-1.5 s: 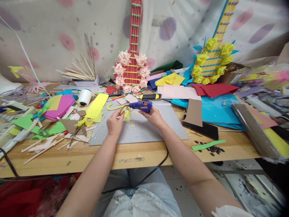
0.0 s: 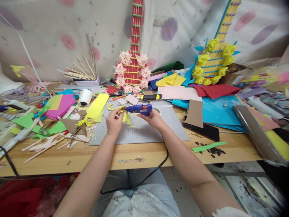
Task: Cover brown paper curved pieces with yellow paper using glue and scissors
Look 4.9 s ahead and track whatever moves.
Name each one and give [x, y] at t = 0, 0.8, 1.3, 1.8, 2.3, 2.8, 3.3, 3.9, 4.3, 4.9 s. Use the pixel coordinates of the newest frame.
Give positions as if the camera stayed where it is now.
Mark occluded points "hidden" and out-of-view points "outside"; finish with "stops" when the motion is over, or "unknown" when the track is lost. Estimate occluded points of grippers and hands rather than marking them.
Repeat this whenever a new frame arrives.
blue hot glue gun: [140, 108] [146, 106] [144, 107] [145, 107] [143, 108] [141, 108] [142, 108] stops

